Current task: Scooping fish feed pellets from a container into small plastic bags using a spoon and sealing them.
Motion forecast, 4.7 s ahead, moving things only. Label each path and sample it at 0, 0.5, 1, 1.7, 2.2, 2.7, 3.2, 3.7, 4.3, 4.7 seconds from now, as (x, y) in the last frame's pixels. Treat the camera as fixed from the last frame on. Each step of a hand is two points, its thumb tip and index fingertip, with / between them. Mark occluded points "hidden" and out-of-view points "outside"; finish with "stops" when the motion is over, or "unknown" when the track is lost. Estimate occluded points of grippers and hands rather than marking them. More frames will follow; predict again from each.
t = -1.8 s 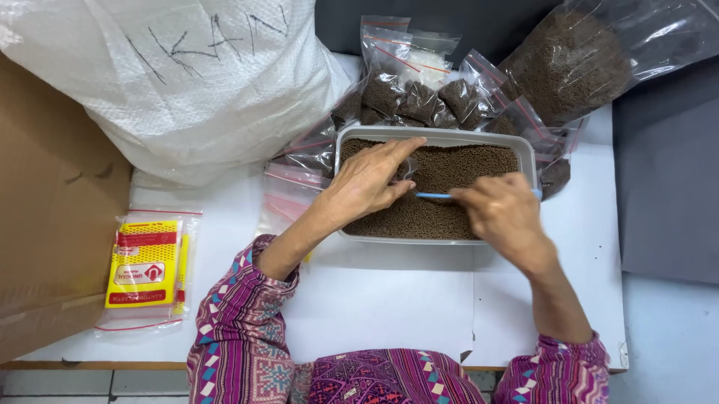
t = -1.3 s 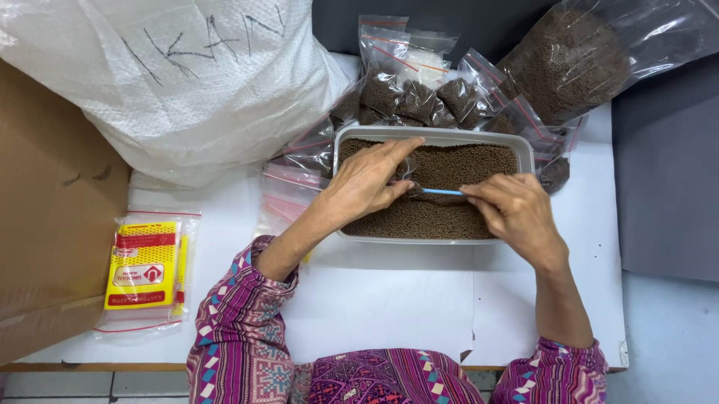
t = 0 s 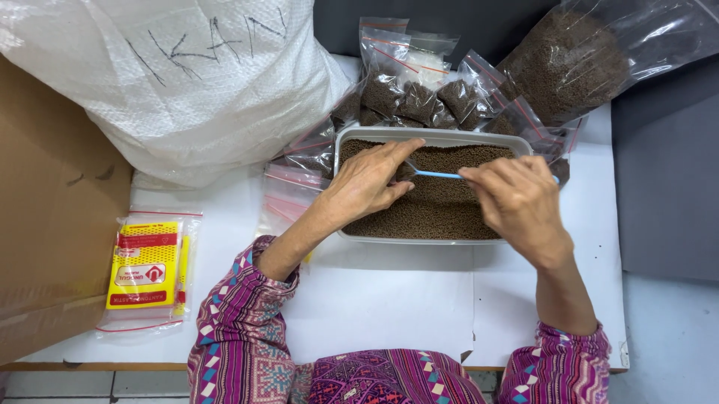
blue plastic spoon: (466, 176) (497, 176) (440, 203) (498, 177) (460, 176) (498, 173) (461, 192) (496, 180) (453, 171) (472, 174)
right hand: (471, 178)/(465, 177) (505, 176)/(498, 177) (441, 205)/(436, 206) (508, 180)/(501, 174) (461, 176)/(454, 173) (506, 173)/(500, 172) (467, 195)/(461, 196) (504, 183)/(499, 177) (458, 171)/(450, 167) (472, 175)/(465, 174)

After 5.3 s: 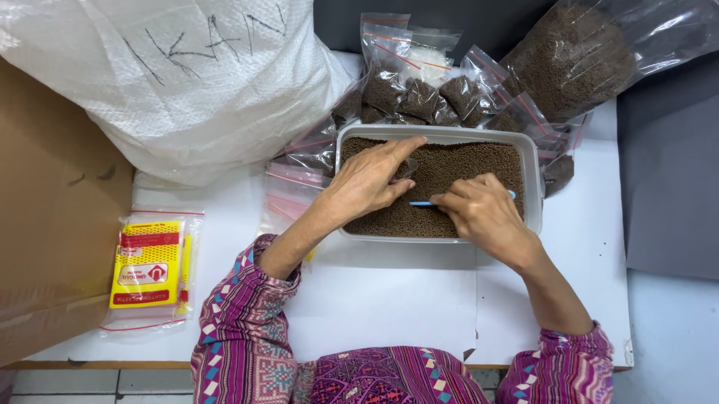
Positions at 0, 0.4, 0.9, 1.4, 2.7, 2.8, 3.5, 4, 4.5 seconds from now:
blue plastic spoon: (440, 203) (483, 191) (478, 175) (505, 174) (481, 183) stops
small zip bag of pellets: (404, 168) (405, 169) (403, 170) (401, 168) (405, 162) (405, 161) (403, 154) (401, 159) (403, 161)
left hand: (409, 184)/(424, 137) (408, 184)/(424, 136) (410, 188)/(424, 139) (407, 182)/(421, 132) (424, 186)/(418, 101) (424, 183)/(414, 99) (402, 163)/(415, 114) (404, 153)/(409, 138) (404, 149)/(405, 144)
right hand: (444, 205)/(438, 205) (488, 195)/(481, 192) (484, 177)/(480, 172) (511, 176)/(493, 173) (435, 146)/(434, 149) (433, 151)/(432, 152) (432, 119)/(428, 108) (423, 142)/(420, 137) (417, 152)/(416, 147)

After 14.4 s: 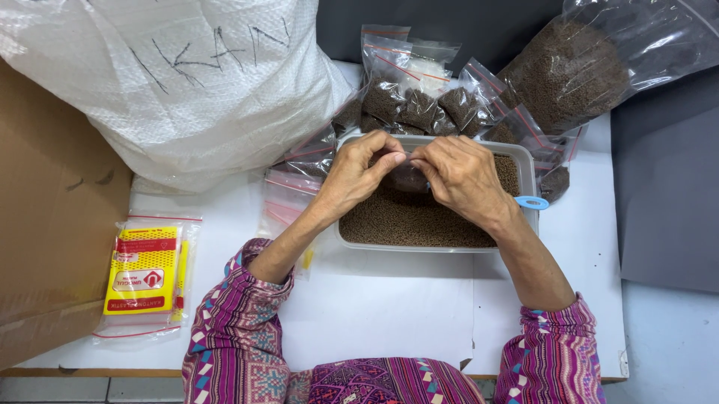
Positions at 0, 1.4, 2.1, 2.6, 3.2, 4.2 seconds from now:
small zip bag of pellets: (408, 176) (404, 166) (417, 147) (406, 156) (409, 175) (405, 167)
left hand: (403, 154)/(403, 152) (398, 154)/(400, 154) (398, 151)/(392, 134) (412, 181)/(414, 139) (403, 156)/(413, 150) (402, 153)/(411, 149)
right hand: (413, 158)/(416, 159) (418, 154)/(420, 158) (434, 140)/(440, 150) (409, 158)/(395, 158) (439, 132)/(426, 127) (424, 144)/(421, 130)

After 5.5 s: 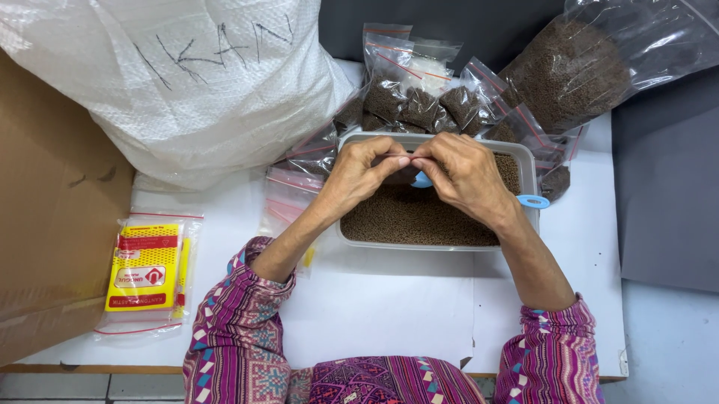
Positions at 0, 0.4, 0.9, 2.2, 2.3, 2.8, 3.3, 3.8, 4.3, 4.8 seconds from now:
small zip bag of pellets: (403, 169) (405, 166) (408, 163) (396, 106) (385, 108) (382, 116) stops
bunch of empty zip bags: (291, 210) (291, 210) (291, 210) (291, 210) (291, 210) (291, 210) (299, 243) (294, 247) (284, 285) (294, 230)
left hand: (405, 160)/(408, 158) (403, 153)/(405, 154) (406, 152)/(406, 151) (401, 84)/(405, 89) (388, 86)/(397, 73) (342, 128)/(353, 126) (298, 216)/(301, 193) (283, 208)/(287, 196) (287, 237)/(291, 237) (280, 198)/(284, 194)
right hand: (416, 158)/(415, 159) (417, 155)/(417, 157) (421, 150)/(422, 153) (428, 156)/(426, 134) (428, 156)/(426, 133) (422, 157)/(423, 138) (422, 159)/(423, 137) (422, 158)/(422, 137) (421, 157)/(421, 135) (407, 157)/(404, 139)

